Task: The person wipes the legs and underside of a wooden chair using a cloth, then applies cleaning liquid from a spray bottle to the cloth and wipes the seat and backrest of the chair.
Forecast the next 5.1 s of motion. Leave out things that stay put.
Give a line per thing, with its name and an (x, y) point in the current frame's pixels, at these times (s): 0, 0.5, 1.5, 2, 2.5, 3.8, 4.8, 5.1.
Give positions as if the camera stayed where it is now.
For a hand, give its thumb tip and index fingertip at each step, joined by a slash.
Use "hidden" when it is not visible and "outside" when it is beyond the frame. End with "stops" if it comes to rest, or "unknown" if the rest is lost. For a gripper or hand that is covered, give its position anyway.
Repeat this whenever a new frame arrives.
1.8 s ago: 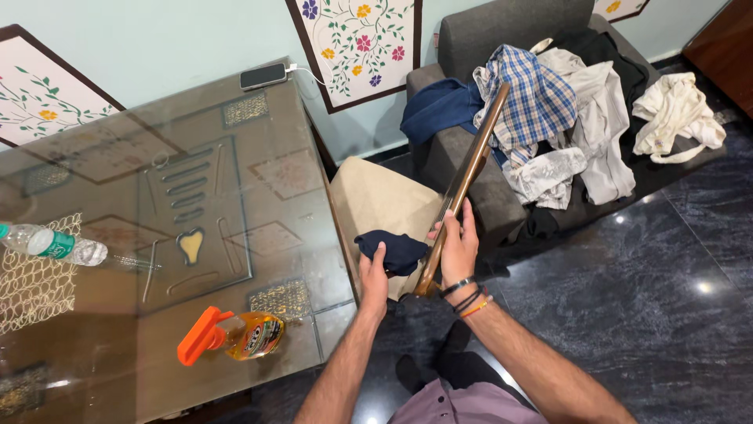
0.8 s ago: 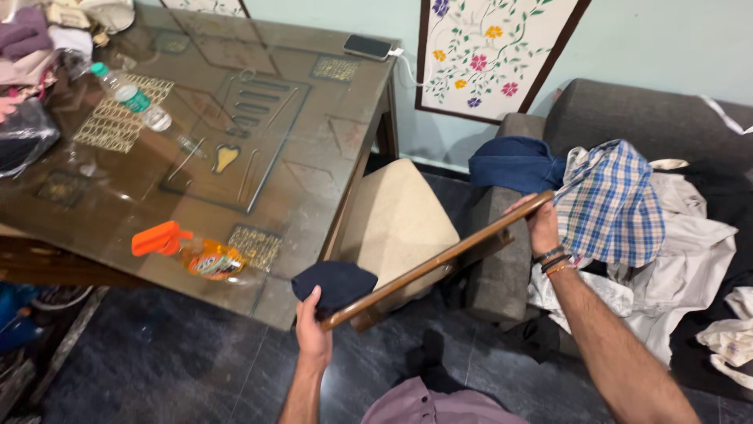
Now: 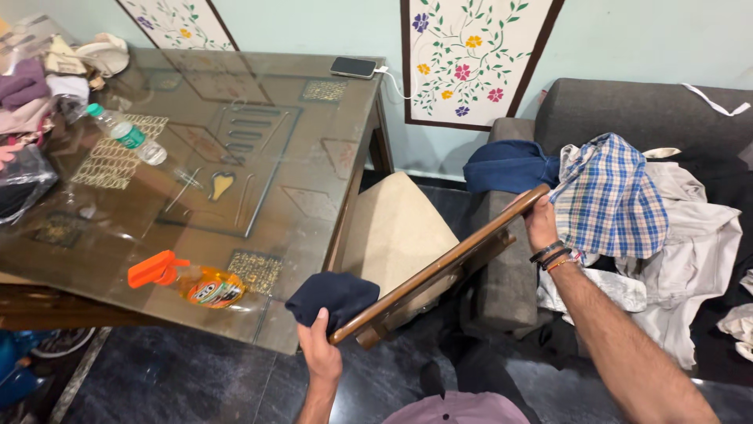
wooden chair with beige seat: (414, 250) (413, 248) (415, 271) (421, 290) (418, 334) outside outside outside
navy blue cleaning cloth: (333, 299) (340, 291) (289, 317) (280, 325) (256, 354) outside outside outside
left hand: (322, 312)/(326, 292) (330, 308)/(332, 290) (266, 334)/(266, 326) (258, 334)/(261, 323) (235, 361)/(245, 349) outside outside outside/(111, 410)
right hand: (549, 200)/(515, 204) (547, 197)/(511, 201) (532, 256)/(523, 260) (551, 319)/(543, 323) outside/(540, 423) outside outside outside/(174, 406)

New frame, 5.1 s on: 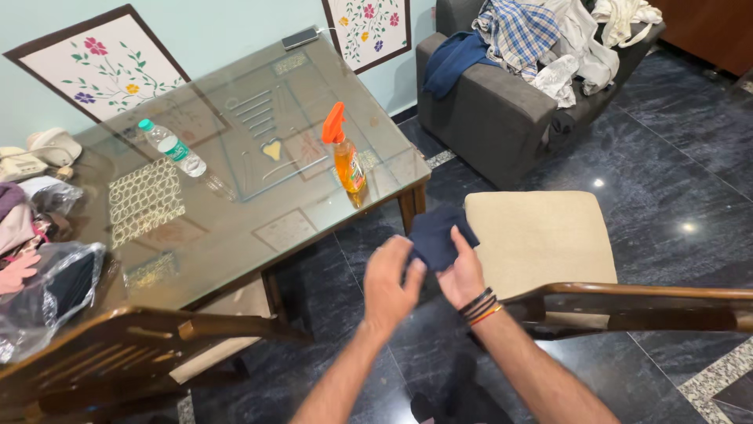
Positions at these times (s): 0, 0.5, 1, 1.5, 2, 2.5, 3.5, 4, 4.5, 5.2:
navy blue cleaning cloth: (440, 237) (439, 183) (437, 170) (451, 163) (453, 182) (454, 189) (456, 187) (455, 203) (461, 212) (654, 244)
orange spray bottle: (345, 157) (341, 162) (341, 152) (353, 156) (365, 171) (369, 171) (374, 161) (347, 133) (333, 146) (330, 135)
left hand: (416, 261)/(405, 242) (350, 151)/(318, 143) (350, 136)/(347, 126) (383, 137)/(388, 137) (402, 163)/(410, 164) (405, 167)/(409, 169) (397, 136)/(406, 134) (356, 106)/(360, 100) (334, 126)/(336, 119) (464, 214)/(470, 188)
right hand: (453, 228)/(434, 223) (453, 173)/(436, 167) (450, 161)/(440, 155) (466, 159)/(457, 150) (476, 180)/(464, 168) (481, 187)/(465, 176) (486, 186)/(473, 175) (468, 197)/(471, 192) (476, 205)/(481, 200) (685, 258)/(697, 247)

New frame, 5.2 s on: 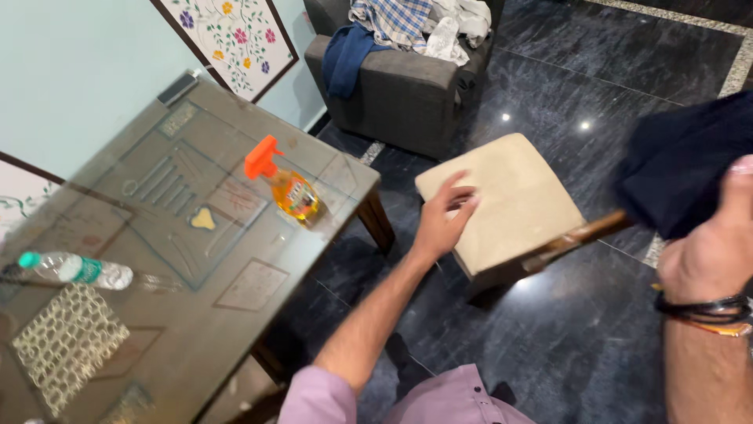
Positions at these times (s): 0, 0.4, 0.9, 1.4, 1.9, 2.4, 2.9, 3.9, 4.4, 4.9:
navy blue cleaning cloth: (685, 165) (662, 153) (588, 201) (589, 195) (591, 190) (593, 185) (739, 125) (695, 129) (507, 208) (582, 190)
left hand: (472, 204)/(465, 176) (576, 201)/(580, 186) (572, 177)/(567, 165) (552, 172)/(537, 147) (546, 174)/(529, 165) (544, 171)/(533, 169) (539, 171)/(533, 167) (499, 165)/(504, 161) (488, 152)/(497, 146) (553, 171)/(557, 171)
right hand: (728, 168)/(723, 152) (650, 164)/(665, 133) (572, 217)/(579, 189) (556, 212)/(569, 216) (642, 155)/(661, 169) (574, 238)/(560, 203) (675, 167)/(709, 143) (671, 139)/(684, 117) (533, 191)/(518, 171) (639, 157)/(596, 159)

